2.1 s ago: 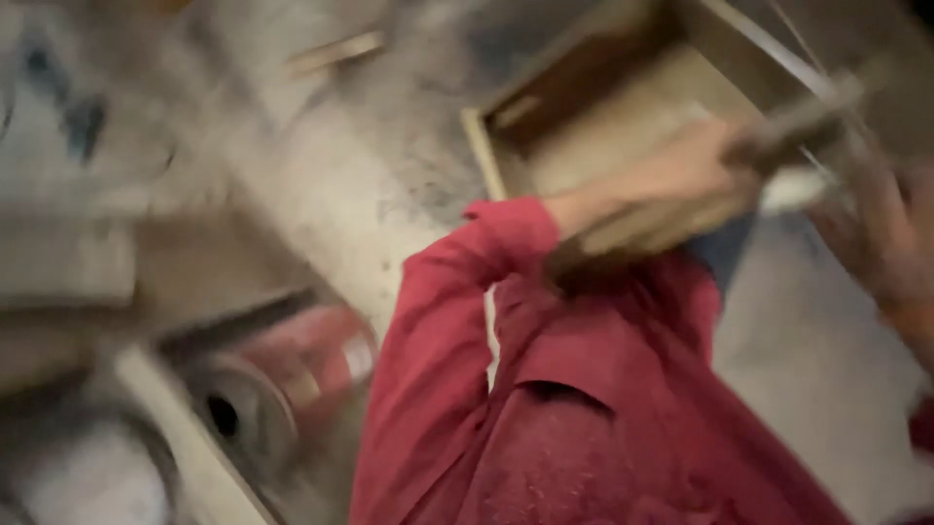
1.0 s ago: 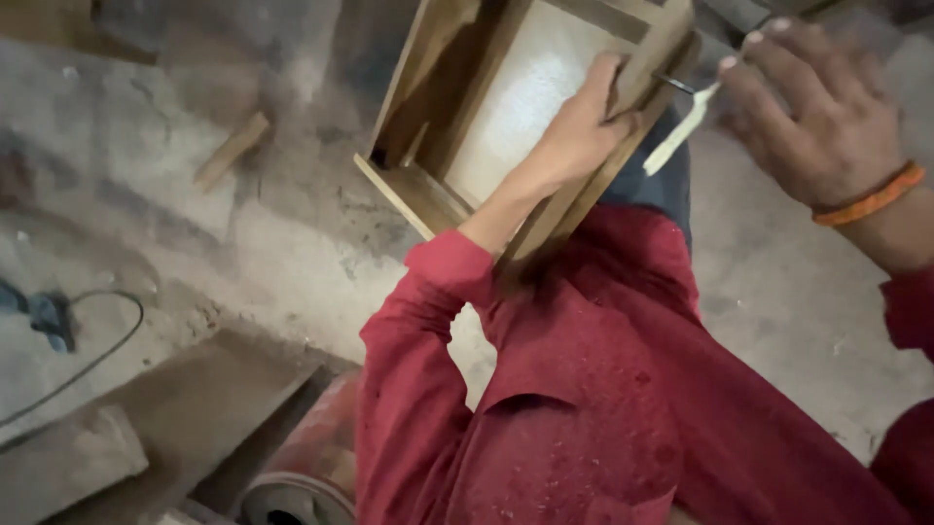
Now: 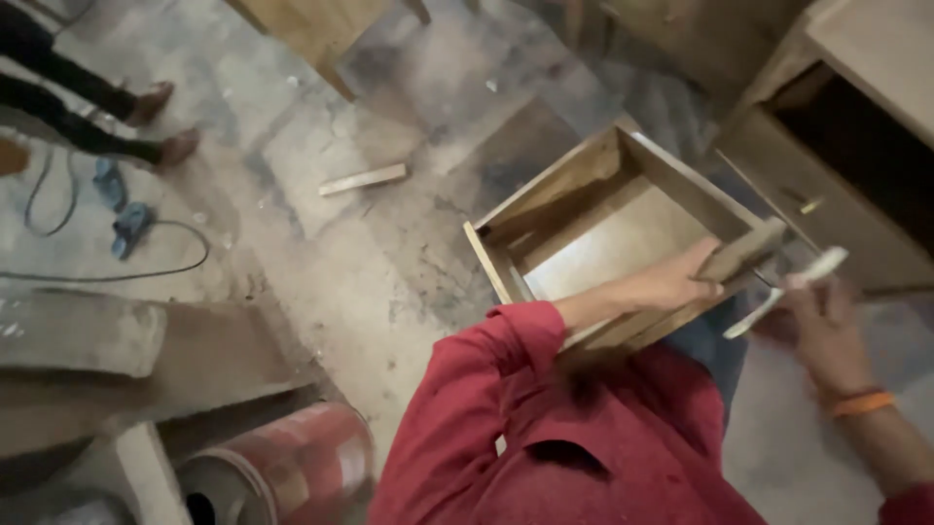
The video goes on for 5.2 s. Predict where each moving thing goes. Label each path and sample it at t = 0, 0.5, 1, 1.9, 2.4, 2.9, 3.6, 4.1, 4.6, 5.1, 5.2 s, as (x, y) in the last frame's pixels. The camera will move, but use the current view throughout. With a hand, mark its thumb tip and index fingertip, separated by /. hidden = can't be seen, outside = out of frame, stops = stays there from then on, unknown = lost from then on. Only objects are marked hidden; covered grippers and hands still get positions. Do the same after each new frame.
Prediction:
wooden drawer: (620, 241) (620, 243) (632, 242) (645, 264) (640, 248) (639, 242) (637, 241) (636, 237) (633, 241) (630, 236) (624, 233)
white T-handle tool: (781, 292) (769, 287) (792, 290) (798, 299) (801, 303) (792, 295) (806, 294) (804, 295) (805, 291) (788, 284) (785, 283)
left hand: (724, 288)/(732, 246) (723, 290)/(732, 249) (732, 293)/(742, 255) (740, 310)/(746, 264) (731, 294)/(740, 252) (727, 290)/(742, 251) (741, 288)/(749, 245) (735, 290)/(754, 254) (736, 288)/(752, 252) (733, 276)/(748, 238) (731, 280)/(747, 243)
right hand: (770, 308)/(790, 272) (770, 296)/(785, 278) (787, 309)/(821, 272) unknown

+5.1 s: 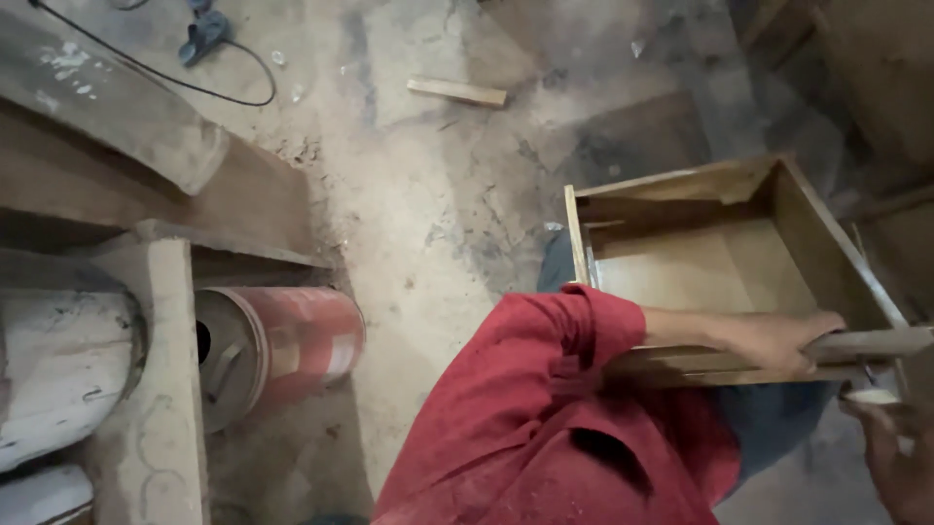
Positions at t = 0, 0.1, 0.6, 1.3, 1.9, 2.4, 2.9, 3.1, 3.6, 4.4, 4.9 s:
wooden drawer: (715, 274) (710, 269) (720, 281) (715, 296) (698, 276) (706, 261) (707, 258) (705, 264) (700, 257) (706, 263) (710, 263)
white T-handle tool: (870, 400) (867, 397) (848, 402) (887, 410) (865, 387) (857, 372) (873, 376) (866, 382) (853, 373) (858, 381) (858, 382)
left hand: (807, 364)/(844, 334) (803, 367)/(840, 338) (793, 375)/(833, 343) (791, 366)/(823, 347) (795, 354)/(836, 324) (788, 347)/(825, 313) (789, 350)/(825, 319) (781, 351)/(821, 323) (794, 354)/(825, 320) (793, 352)/(836, 320) (806, 358)/(844, 321)

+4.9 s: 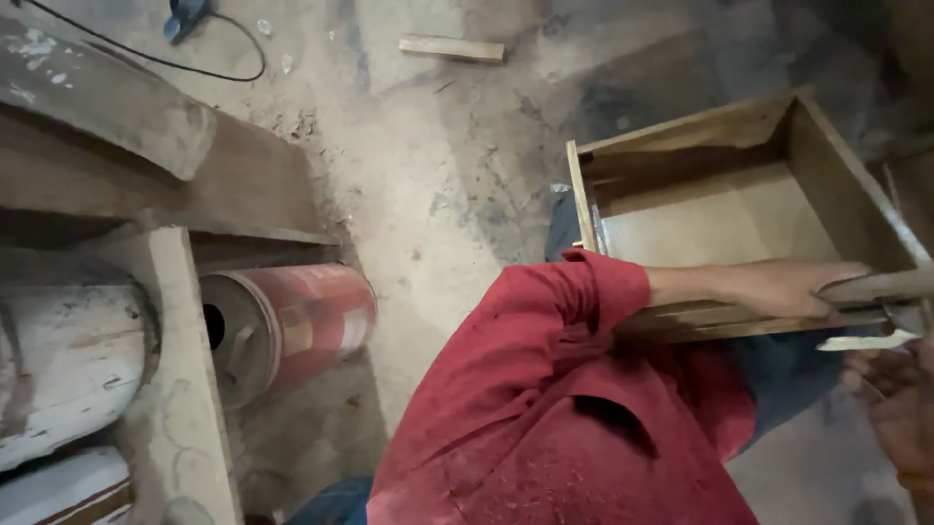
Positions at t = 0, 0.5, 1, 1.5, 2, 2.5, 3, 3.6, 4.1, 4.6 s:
white T-handle tool: (890, 340) (897, 333) (881, 328) (854, 326) (902, 321) (887, 338) (869, 335) (876, 329) (876, 334) (889, 336)
left hand: (835, 318)/(878, 277) (837, 316)/(865, 282) (824, 313)/(843, 259) (823, 310)/(852, 267) (820, 315)/(851, 265) (814, 314)/(844, 288) (801, 308)/(828, 264) (808, 301)/(849, 270) (803, 302)/(845, 276) (797, 291)/(839, 270)
right hand: (913, 347)/(875, 348) (924, 343)/(881, 336) (893, 347)/(887, 337) (906, 328)/(892, 326) (856, 310)/(870, 307) (855, 318)/(885, 311) (915, 335)/(916, 316) (906, 342)/outside (867, 355)/(878, 339) (897, 354)/outside

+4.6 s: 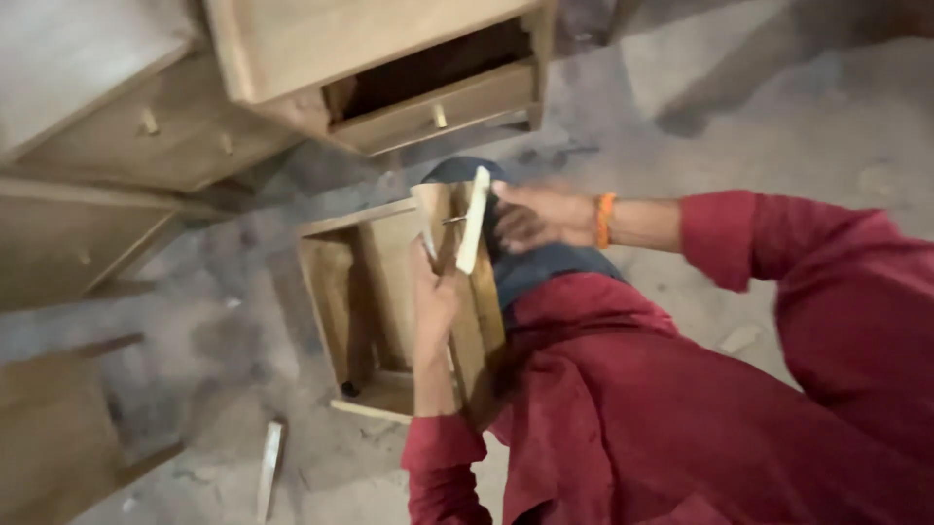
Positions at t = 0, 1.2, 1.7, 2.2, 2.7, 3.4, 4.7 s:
wooden drawer: (401, 306) (402, 291) (402, 292) (389, 293) (379, 285) (380, 285) (387, 298)
left hand: (454, 256)/(436, 226) (450, 253)/(433, 225) (456, 249)/(433, 223) (449, 253)/(426, 224) (448, 248)/(418, 221) (451, 255)/(425, 221) (455, 258)/(427, 225)
right hand: (490, 210)/(476, 177) (476, 226)/(466, 198) (482, 205)/(468, 175) (483, 203)/(469, 179) (489, 207)/(480, 203) (465, 212)/(448, 188) (482, 235)/(480, 207)

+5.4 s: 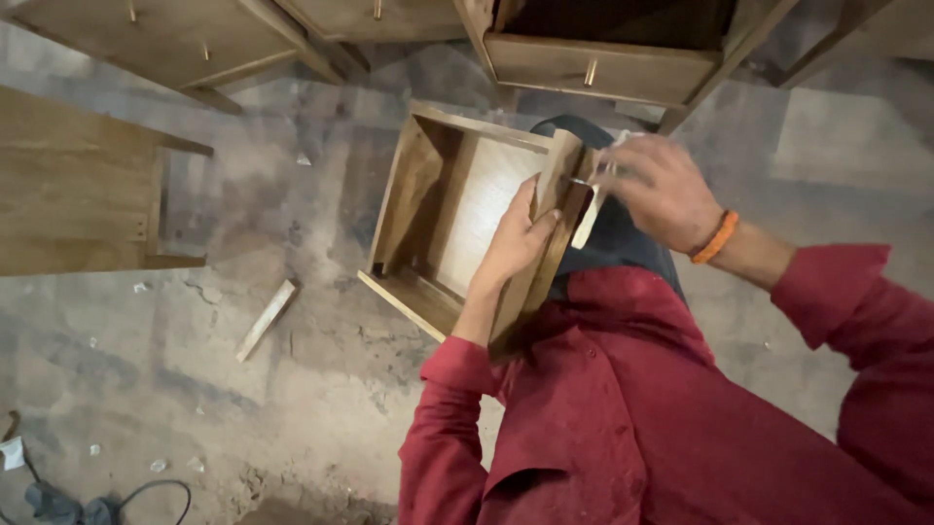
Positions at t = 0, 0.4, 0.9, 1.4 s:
right hand: (616, 185)/(622, 161) (604, 205)/(600, 178) (584, 212)/(591, 192) (599, 214)/(592, 199)

